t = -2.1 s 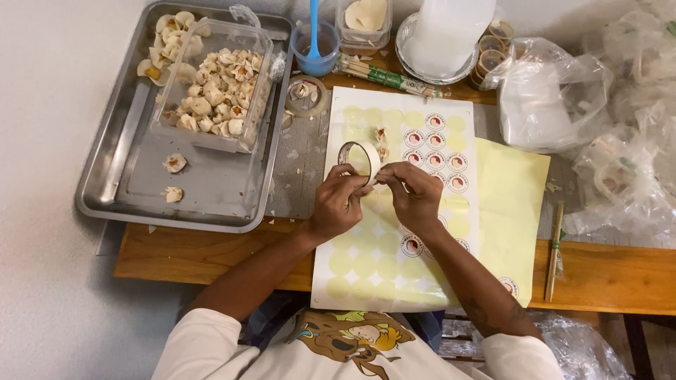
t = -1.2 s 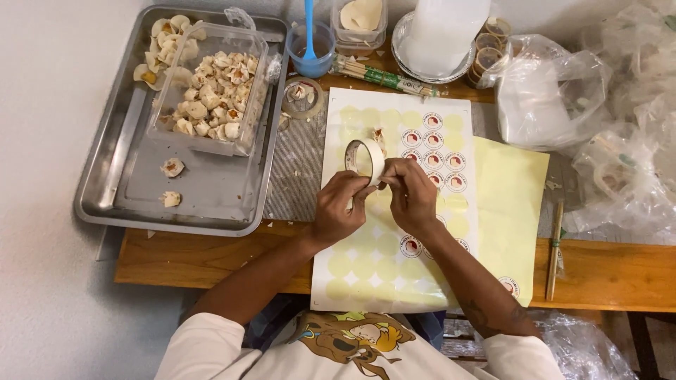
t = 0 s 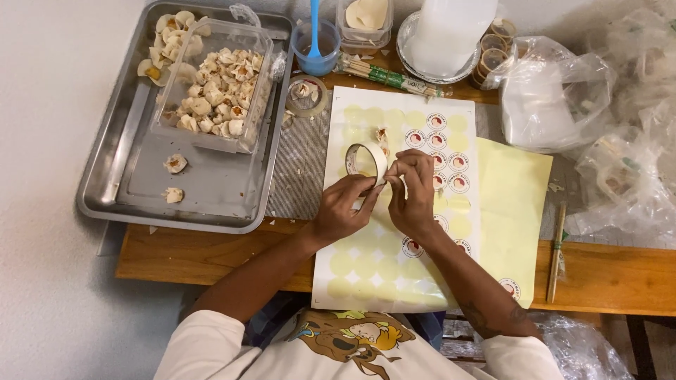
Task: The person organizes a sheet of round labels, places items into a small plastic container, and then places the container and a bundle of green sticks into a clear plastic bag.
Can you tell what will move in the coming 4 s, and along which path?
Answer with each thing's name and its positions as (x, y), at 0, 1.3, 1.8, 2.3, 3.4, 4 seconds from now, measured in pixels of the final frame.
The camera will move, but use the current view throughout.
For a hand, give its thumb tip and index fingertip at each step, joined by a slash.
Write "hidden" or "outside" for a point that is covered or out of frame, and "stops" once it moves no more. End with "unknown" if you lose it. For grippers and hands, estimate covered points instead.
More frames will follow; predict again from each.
roll of whitish tape: (365, 164) (366, 162) (365, 159) (362, 160) (359, 176) (357, 177)
left hand: (381, 187)/(379, 180) (376, 187)/(384, 178) (376, 179)/(382, 169) (376, 179)/(381, 172) (366, 180)/(372, 174) (367, 186)/(371, 179)
right hand: (390, 172)/(388, 174) (387, 176)/(386, 178) (386, 177)/(391, 176) (382, 176)/(384, 170) (382, 182)/(405, 148) (374, 183)/(375, 180)

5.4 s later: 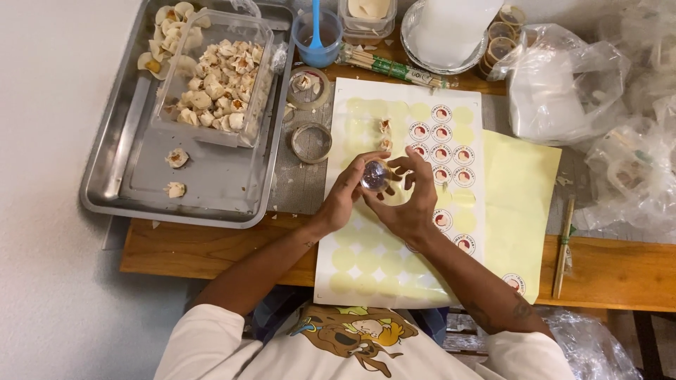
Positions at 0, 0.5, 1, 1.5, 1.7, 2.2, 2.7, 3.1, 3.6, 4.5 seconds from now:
small cup of dark sauce: (374, 175) (358, 180) (354, 181) (357, 182) (359, 182) (359, 183) (359, 185) stops
left hand: (359, 163)/(389, 154) (353, 167)/(372, 171) (351, 166)/(369, 175) (356, 171)/(370, 177) (361, 172)/(372, 178) (364, 173)/(372, 180) (364, 177)/(373, 182) (369, 179)/(375, 186) (369, 186)/(375, 185) (368, 189)/(369, 166)
right hand: (365, 187)/(413, 149) (407, 174)/(374, 162) (410, 188)/(370, 165) (403, 182)/(369, 166) (403, 180)/(370, 165) (400, 180)/(371, 164) (400, 177)/(370, 168) (408, 172)/(400, 155) (381, 179)/(374, 174) (372, 183)/(374, 181)

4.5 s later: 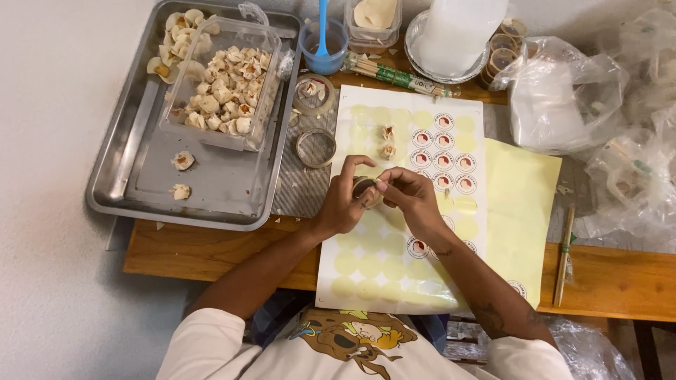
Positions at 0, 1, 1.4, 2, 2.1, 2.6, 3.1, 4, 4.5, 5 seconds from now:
small cup of dark sauce: (367, 192) (402, 164) (409, 159) (407, 156) (399, 159) (379, 181) (375, 180) (372, 184) (383, 177) (383, 177)
small clear plastic container with dumplings: (387, 141) (387, 141) (383, 161) (383, 171) (382, 172) (384, 179) (384, 179) (384, 180) (382, 171) (381, 172)
left hand: (372, 193)/(373, 170) (367, 179)/(374, 154) (379, 187)/(369, 180) (372, 199)/(374, 132) (372, 199)/(376, 134) (383, 208)/(383, 146) (382, 186)/(382, 154) (376, 187)/(375, 154) (386, 204)/(371, 134) (383, 175)/(389, 141)
right hand: (376, 187)/(378, 185) (388, 178)/(414, 160) (396, 171)/(418, 164) (398, 168)/(414, 157) (391, 172)/(405, 159) (376, 196)/(382, 179) (389, 177)/(391, 154) (383, 188)/(390, 142) (404, 188)/(406, 130) (366, 188)/(387, 143)

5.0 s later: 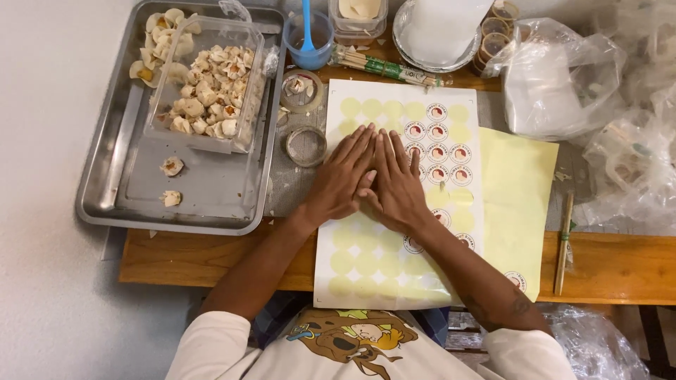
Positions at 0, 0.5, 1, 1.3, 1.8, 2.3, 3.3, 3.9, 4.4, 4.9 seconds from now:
clear plastic lid: hidden hidden outside outside outside (401, 115) (373, 159) (372, 162) (371, 168) (371, 171)
left hand: (373, 173)/(378, 138) (373, 174)/(373, 139) (358, 164)/(354, 125) (358, 163)/(357, 124) (357, 161)/(356, 125) (339, 160)/(338, 128) (343, 152)/(346, 145) (346, 155)/(346, 148) (342, 160)/(345, 158) (345, 157)/(345, 166)
right hand: (357, 188)/(376, 140) (358, 186)/(375, 139) (434, 39)/outside (444, 8)/outside outside (407, 140)/(401, 131) (407, 143)/(406, 136) (406, 144)/(403, 138) (401, 148)/(400, 140) (405, 152)/(400, 163)

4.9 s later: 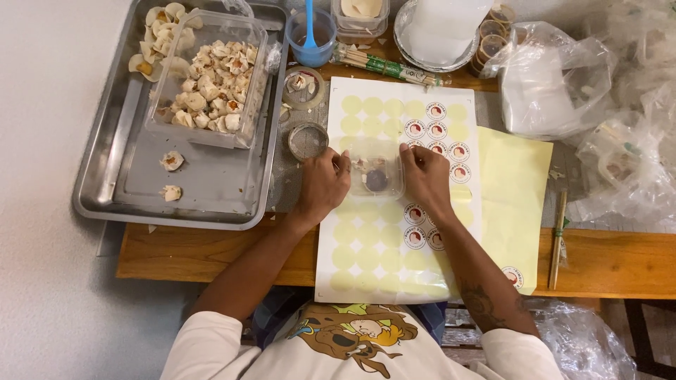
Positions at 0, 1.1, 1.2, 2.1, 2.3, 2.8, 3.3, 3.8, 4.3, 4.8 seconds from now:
small cup of dark sauce: (376, 179) (384, 180) (384, 180) (391, 157) (384, 168) (378, 181) (380, 184) (398, 149) (382, 169) (381, 175)
small clear plastic container with dumplings: (374, 173) (378, 173) (378, 173) (379, 164) (376, 172) (371, 176) (372, 178) (383, 154) (374, 179) (373, 182)
clear plastic lid: (374, 168) (379, 167) (379, 168) (379, 159) (377, 166) (371, 169) (372, 172) (383, 148) (374, 173) (374, 177)
left hand: (349, 153)/(348, 163) (344, 155)/(364, 157) (341, 157)/(359, 158) (340, 141)/(352, 141) (357, 144)/(357, 142) (330, 154)/(354, 181) (338, 151)/(353, 186) (342, 143)/(362, 155) (334, 158)/(355, 157) (342, 152)/(357, 179)
right hand: (407, 149)/(401, 160) (419, 138)/(383, 165) (423, 140)/(387, 178) (416, 137)/(396, 135) (404, 139)/(384, 136) (418, 161)/(383, 175) (415, 154)/(380, 163) (421, 142)/(407, 141) (421, 150)/(402, 183) (404, 149)/(397, 186)

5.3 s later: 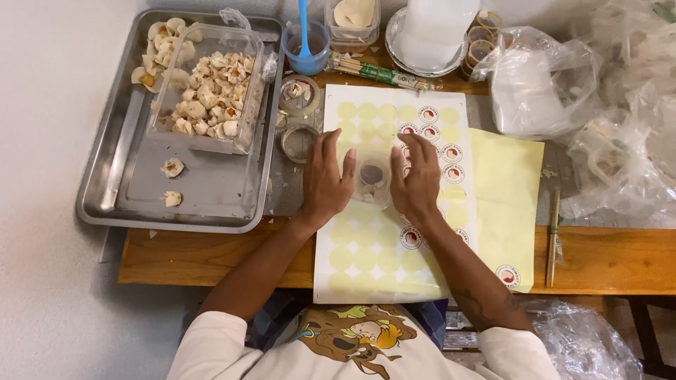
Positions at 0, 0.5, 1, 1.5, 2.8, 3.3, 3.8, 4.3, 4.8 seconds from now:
small clear plastic container with dumplings: (371, 179) hidden hidden hidden (358, 162) stops
clear plastic lid: (371, 175) hidden hidden hidden (358, 158) stops
bundle of chopsticks in green wrappers: (378, 73) (378, 73) (378, 73) (378, 73) (378, 73) (373, 71) (400, 73) (387, 141) (368, 145)
left hand: (350, 151)/(341, 130) (380, 182)/(370, 137) (379, 175)/(366, 137) (382, 161)/(365, 128) (346, 149)/(353, 125) (347, 143)/(347, 118) (339, 141)/(346, 117) (358, 146)/(341, 104) (340, 133)/(327, 125)
right hand: (397, 151)/(400, 135) (355, 196)/(373, 137) (352, 191)/(367, 138) (356, 177)/(363, 130) (356, 145)/(371, 123) (382, 89)/(375, 59) (408, 87)/(409, 67) (364, 153)/(379, 154) (397, 156)/(409, 143)

